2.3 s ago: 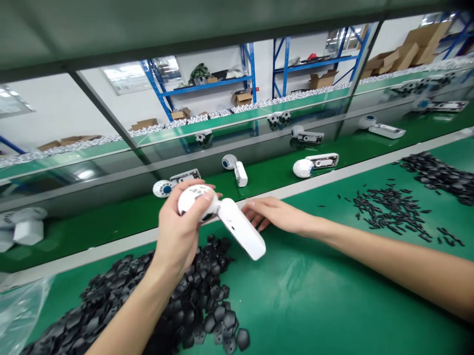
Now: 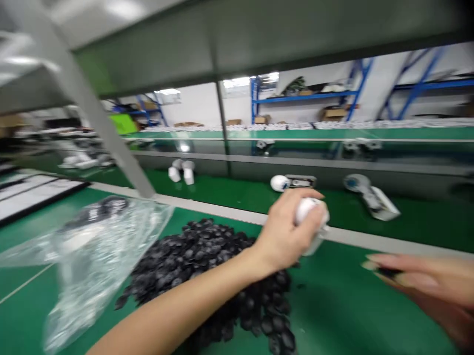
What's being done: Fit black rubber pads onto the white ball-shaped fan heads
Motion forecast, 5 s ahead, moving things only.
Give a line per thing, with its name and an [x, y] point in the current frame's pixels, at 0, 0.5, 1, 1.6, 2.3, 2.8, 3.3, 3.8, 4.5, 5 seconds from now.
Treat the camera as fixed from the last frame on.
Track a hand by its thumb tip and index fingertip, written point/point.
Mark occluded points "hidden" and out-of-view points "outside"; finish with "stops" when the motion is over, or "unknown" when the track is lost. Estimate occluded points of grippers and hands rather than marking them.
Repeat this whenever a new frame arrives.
white ball-head handheld fan: [313, 223] [317, 217] [339, 230] [350, 227] [332, 224] [318, 213] [298, 202] [324, 206] [330, 195] [328, 202]
black pentagonal rubber pad: hidden [414, 280] [400, 229] [366, 246] hidden hidden hidden hidden hidden hidden
left hand: [324, 209]/[324, 202] [327, 199]/[313, 193] [366, 216]/[352, 221] [351, 202]/[348, 200] [372, 228]/[330, 204] [351, 217]/[320, 198] [294, 178]/[307, 194] [330, 193]/[332, 191] [349, 227]/[355, 216] [360, 236]/[349, 220]

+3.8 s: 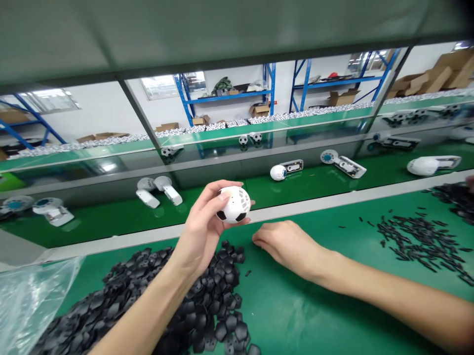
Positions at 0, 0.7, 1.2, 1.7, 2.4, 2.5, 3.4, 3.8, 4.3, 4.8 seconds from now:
white ball-head handheld fan: [234, 205] [230, 196] [231, 202] [223, 201] [227, 198] [232, 207] [222, 218] [226, 243] [235, 194] [202, 217]
black pentagonal rubber pad: hidden hidden hidden hidden [243, 259] [243, 261] hidden hidden [263, 204] [254, 220]
left hand: [235, 192]/[239, 189] [252, 217]/[252, 207] [260, 221]/[249, 212] [245, 203]/[234, 200] [247, 200]/[238, 195] [242, 197]/[239, 193] [216, 193]/[219, 208] [229, 224]/[230, 236] [248, 204]/[239, 191] [256, 224]/[239, 203]
right hand: [263, 238]/[260, 248] [257, 217]/[259, 225] [256, 225]/[254, 232] [256, 218]/[251, 220] [246, 264]/[241, 259] [245, 265]/[244, 263] [259, 245]/[255, 251] [254, 244]/[251, 249] [262, 200]/[264, 208] [248, 221]/[257, 226]

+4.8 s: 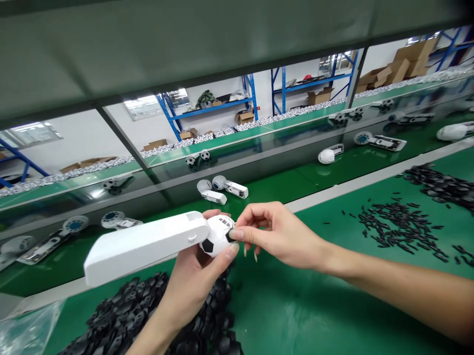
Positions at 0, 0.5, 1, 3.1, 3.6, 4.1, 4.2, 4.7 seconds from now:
white ball-head handheld fan: [181, 240] [199, 232] [180, 237] [257, 189] stops
white ball-head handheld fan: [118, 221] [118, 221] hidden [179, 203] [187, 204] [194, 201] [195, 201] [203, 196]
black pentagonal rubber pad: [230, 236] [233, 250] hidden hidden hidden hidden hidden hidden
black pentagonal rubber pad: hidden hidden hidden hidden hidden [233, 265] [233, 265] [232, 251]
left hand: [234, 238]/[220, 218] [244, 253]/[227, 231] [227, 240]/[219, 236] [199, 212]/[199, 200] [199, 201]/[195, 196] [187, 188]/[184, 190] [187, 189]/[184, 190] [205, 189]/[191, 181]
right hand: [222, 239]/[236, 240] [230, 251]/[236, 256] [236, 229]/[235, 230] [243, 250]/[234, 251] [245, 253]/[237, 256] [238, 261]/[234, 258] [238, 265]/[231, 258] [241, 257]/[236, 262]

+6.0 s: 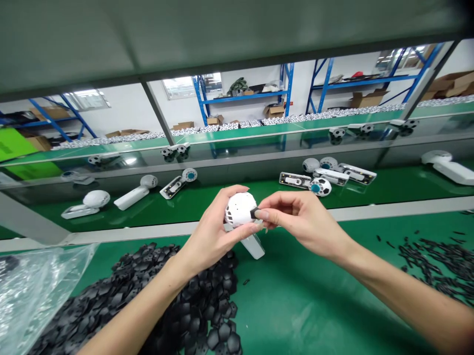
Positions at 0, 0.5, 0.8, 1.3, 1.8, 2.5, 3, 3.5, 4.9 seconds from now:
white ball-head handheld fan: [244, 221] [241, 224] [239, 227] [230, 219] [231, 218] [223, 217] [223, 225] [226, 229] [249, 274]
black pentagonal rubber pad: [254, 213] [248, 221] [242, 216] [234, 210] [238, 214] [233, 218] [229, 222] [220, 217] [241, 232]
black pentagonal rubber pad: hidden hidden hidden hidden [239, 279] [240, 254] [243, 269] [247, 227] hidden
left hand: [259, 223]/[247, 193] [262, 221]/[246, 200] [254, 217]/[243, 203] [245, 204]/[234, 196] [252, 209]/[238, 197] [238, 203]/[227, 198] [233, 197]/[232, 207] [225, 194]/[228, 206] [246, 209]/[248, 231]
right hand: [254, 213]/[256, 217] [254, 223]/[246, 226] [259, 218]/[249, 221] [244, 275]/[232, 275] [243, 283]/[238, 282] [242, 258]/[236, 261] [261, 265]/[248, 279] [250, 228]/[253, 234] [242, 253]/[262, 247]

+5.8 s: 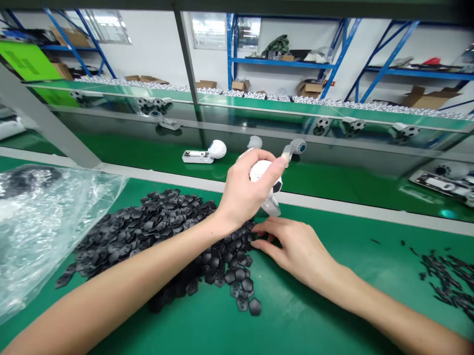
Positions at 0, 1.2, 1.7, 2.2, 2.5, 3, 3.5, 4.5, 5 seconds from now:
white ball-head handheld fan: [266, 183] [271, 190] [254, 155] [257, 155] [274, 161] [290, 174] [287, 177] [268, 161] [270, 164]
black pentagonal rubber pad: [253, 237] [304, 193] [273, 222] [278, 220] [309, 188] [297, 200] [289, 190] [275, 173] hidden
black pentagonal rubber pad: hidden hidden hidden hidden hidden hidden hidden [254, 306] [248, 334]
left hand: [288, 157]/[277, 171] [292, 161]/[271, 190] [266, 128]/[258, 158] [264, 128]/[264, 152] [292, 163]/[281, 154] [311, 178]/[295, 171] [326, 206]/[293, 177] [298, 174]/[276, 158] [302, 184]/[280, 161]
right hand: [257, 241]/[253, 236] [310, 194]/[312, 198] [276, 222]/[275, 226] [280, 218]/[276, 223] [307, 191]/[309, 196] [302, 198]/[302, 206] [309, 204]/[294, 209] [262, 309]/[257, 310] [279, 343]/[256, 351]

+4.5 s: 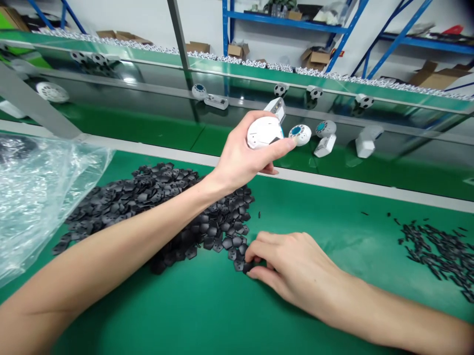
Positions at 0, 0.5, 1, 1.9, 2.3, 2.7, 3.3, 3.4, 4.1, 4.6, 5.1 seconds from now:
white ball-head handheld fan: [268, 126] [271, 131] [269, 137] [289, 126] [290, 134] [285, 134] [282, 135] [283, 135] [298, 148] [302, 144] [288, 127]
black pentagonal rubber pad: [248, 267] [244, 287] [271, 239] [314, 162] [300, 167] [299, 168] [297, 170] [297, 171] hidden hidden hidden
left hand: [302, 140]/[277, 125] [304, 151]/[282, 128] [286, 122]/[278, 130] [294, 139]/[302, 150] [292, 143]/[301, 153] [291, 149]/[303, 154] [299, 163]/[298, 155] [307, 171]/[300, 158] [316, 183]/[313, 171] [322, 181]/[314, 168] [312, 146]/[296, 142]
right hand: [255, 270]/[251, 270] [274, 293]/[251, 300] [264, 272]/[258, 258] [314, 160]/[320, 167] [298, 165]/[301, 173] [298, 166]/[300, 174] [301, 171]/[303, 173] [301, 173]/[303, 175] [310, 190]/[279, 145] [307, 186]/[284, 146] [295, 167]/[275, 164]

